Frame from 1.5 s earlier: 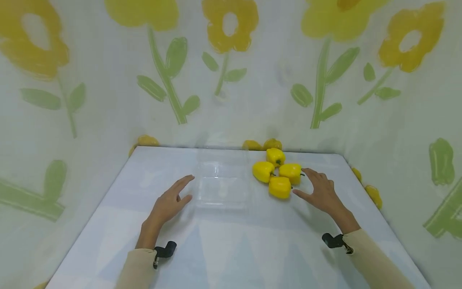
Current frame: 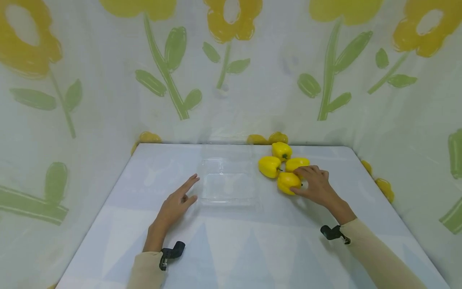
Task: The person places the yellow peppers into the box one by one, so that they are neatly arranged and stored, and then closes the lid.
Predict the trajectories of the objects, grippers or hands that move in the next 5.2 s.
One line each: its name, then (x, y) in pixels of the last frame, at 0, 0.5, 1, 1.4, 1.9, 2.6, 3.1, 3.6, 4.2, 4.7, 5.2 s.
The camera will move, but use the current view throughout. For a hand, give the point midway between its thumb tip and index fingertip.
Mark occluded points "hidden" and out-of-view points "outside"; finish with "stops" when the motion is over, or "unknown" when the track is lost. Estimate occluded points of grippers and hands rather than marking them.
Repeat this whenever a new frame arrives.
yellow bell pepper: (289, 183) (287, 185) (289, 183) (288, 180) (283, 173) (276, 170) (267, 169) (260, 169) (250, 169) (245, 169) (237, 169)
right hand: (292, 182) (289, 184) (291, 183) (292, 180) (286, 174) (278, 171) (270, 170) (262, 169) (253, 169) (246, 169) (239, 169)

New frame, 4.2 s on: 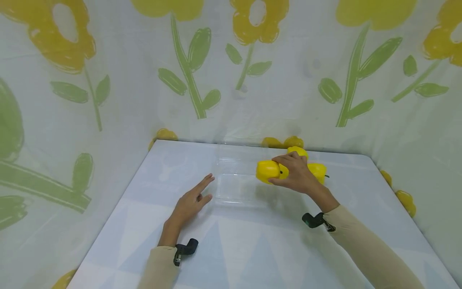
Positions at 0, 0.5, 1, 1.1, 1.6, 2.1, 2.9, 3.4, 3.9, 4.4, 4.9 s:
yellow bell pepper: (268, 172) (262, 171) (254, 171) (253, 171) (246, 170) (238, 171) (230, 173) (228, 172) stops
right hand: (270, 172) (263, 171) (255, 171) (254, 171) (246, 171) (238, 172) (230, 172) (228, 172) (225, 173) (226, 174) (238, 169)

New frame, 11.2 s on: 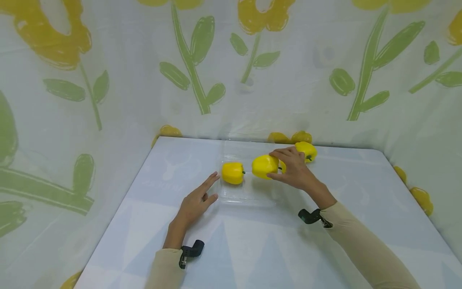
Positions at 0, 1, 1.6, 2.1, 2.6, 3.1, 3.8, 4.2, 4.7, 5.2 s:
yellow bell pepper: (283, 167) (283, 167) (283, 167) (283, 167) (283, 167) (283, 167) (298, 164) (298, 163) (303, 163) (311, 164)
right hand: (267, 166) (261, 171) (260, 172) (263, 171) (281, 166) (292, 165) (296, 165) (297, 166) (300, 166) (306, 167)

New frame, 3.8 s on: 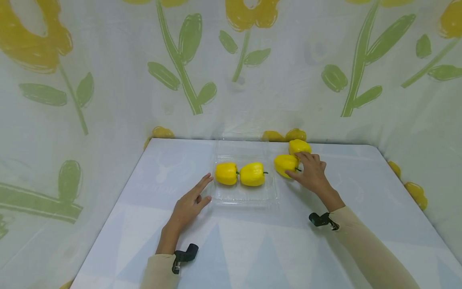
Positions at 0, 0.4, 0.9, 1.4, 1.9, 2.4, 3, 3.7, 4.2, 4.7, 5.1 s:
yellow bell pepper: (286, 166) (286, 166) (290, 166) (296, 167) (295, 169) (287, 170) (274, 171) (260, 173) (250, 179) (238, 183) (233, 185)
right hand: (290, 164) (291, 165) (294, 165) (300, 165) (299, 168) (291, 169) (279, 171) (264, 174) (253, 180) (242, 183) (237, 185)

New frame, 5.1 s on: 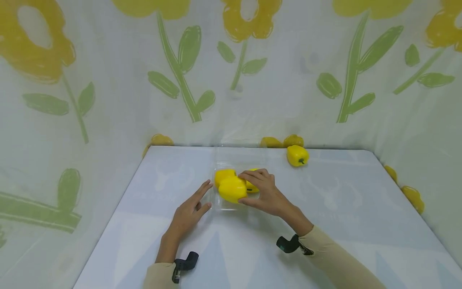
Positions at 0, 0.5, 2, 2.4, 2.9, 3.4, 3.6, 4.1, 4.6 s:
right hand: (236, 190) (232, 192) (230, 194) (230, 195) (240, 186) (269, 166) (279, 161) (296, 155) (300, 154)

